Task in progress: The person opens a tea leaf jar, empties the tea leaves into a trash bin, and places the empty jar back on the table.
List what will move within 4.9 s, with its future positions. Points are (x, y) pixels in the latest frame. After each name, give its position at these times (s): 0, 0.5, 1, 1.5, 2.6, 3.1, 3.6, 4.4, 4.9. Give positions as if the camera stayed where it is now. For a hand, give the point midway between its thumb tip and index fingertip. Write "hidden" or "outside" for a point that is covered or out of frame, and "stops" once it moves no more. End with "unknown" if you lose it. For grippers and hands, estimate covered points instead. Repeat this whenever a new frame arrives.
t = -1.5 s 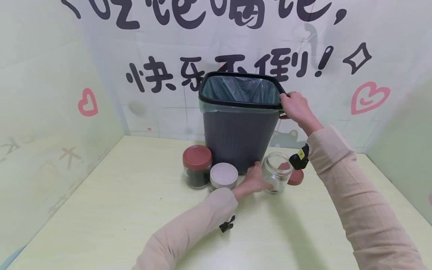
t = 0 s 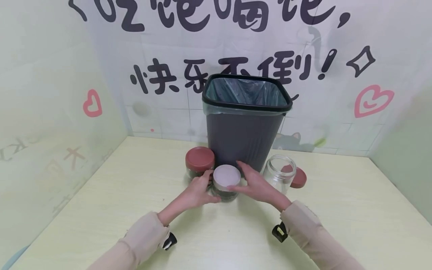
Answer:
short glass tea jar: (226, 191) (228, 192) (233, 196) (238, 203) (240, 205) stops
beige jar lid: (227, 177) (229, 178) (233, 184) (239, 191) (240, 193) stops
left hand: (212, 186) (215, 186) (223, 192) (232, 197) (234, 200) stops
right hand: (226, 174) (224, 178) (228, 185) (233, 191) (230, 194) (232, 194) (231, 193) (230, 195) (228, 194)

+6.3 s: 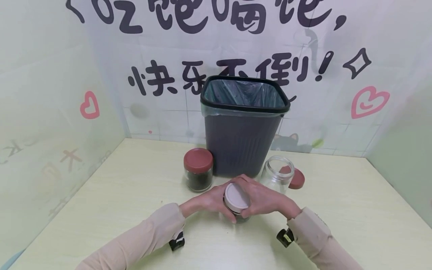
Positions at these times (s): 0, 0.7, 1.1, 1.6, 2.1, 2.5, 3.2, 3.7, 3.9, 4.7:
short glass tea jar: (238, 209) (238, 209) (238, 209) (237, 209) (238, 204) (239, 203) (238, 204) (239, 204) (238, 203) (234, 198)
beige jar lid: (237, 197) (237, 197) (235, 196) (235, 196) (245, 188) (266, 200) (282, 206) (284, 205) (285, 203) (288, 202)
right hand: (230, 197) (229, 197) (225, 199) (226, 198) (237, 187) (256, 202) (277, 210) (279, 209) (280, 207) (277, 196)

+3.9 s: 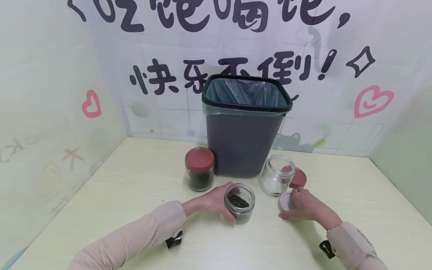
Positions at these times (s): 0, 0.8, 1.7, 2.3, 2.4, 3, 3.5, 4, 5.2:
short glass tea jar: (240, 202) (235, 197) (202, 142) (180, 86) (182, 80) (208, 62) (222, 64) (222, 69) (230, 68)
left hand: (232, 206) (229, 197) (199, 142) (173, 88) (175, 82) (198, 64) (211, 64) (211, 62) (226, 60)
right hand: (282, 207) (278, 196) (288, 121) (276, 94) (275, 91) (265, 101) (266, 105) (269, 102) (272, 101)

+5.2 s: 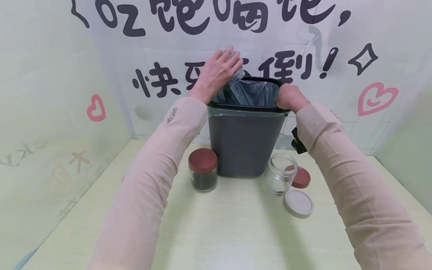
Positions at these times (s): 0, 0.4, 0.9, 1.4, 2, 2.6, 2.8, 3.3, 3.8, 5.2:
short glass tea jar: (231, 69) (235, 69) (234, 72) (234, 71) (232, 77) (228, 79) (226, 80) (227, 74) (215, 66) (207, 147)
left hand: (226, 61) (232, 65) (236, 71) (231, 68) (229, 80) (224, 81) (224, 79) (218, 67) (207, 70) (204, 145)

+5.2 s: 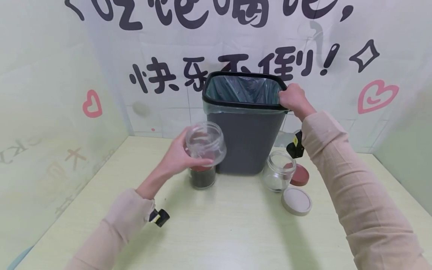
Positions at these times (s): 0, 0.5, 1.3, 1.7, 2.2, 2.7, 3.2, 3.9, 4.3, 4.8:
short glass tea jar: (205, 145) (231, 176) (244, 189) (248, 188) (255, 186) (258, 183) stops
left hand: (202, 143) (226, 177) (237, 189) (240, 189) (246, 188) (245, 182) (247, 181) (246, 181) (238, 171) (198, 155)
right hand: (277, 95) (277, 95) (277, 95) (277, 95) (277, 95) (277, 96) (278, 95) (276, 90) (290, 94) (281, 140)

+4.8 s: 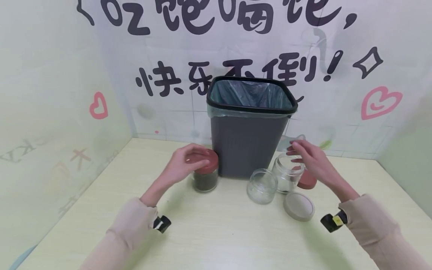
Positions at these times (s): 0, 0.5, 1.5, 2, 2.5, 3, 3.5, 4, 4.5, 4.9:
red-lidded jar of tea leaves: (205, 171) (205, 171) (204, 169) (215, 181) (230, 191) (239, 196) stops
left hand: (202, 157) (182, 156) (198, 168) (208, 178) (224, 189) (236, 196) stops
right hand: (284, 143) (251, 167) (208, 167) (213, 173) (228, 182) (231, 183) stops

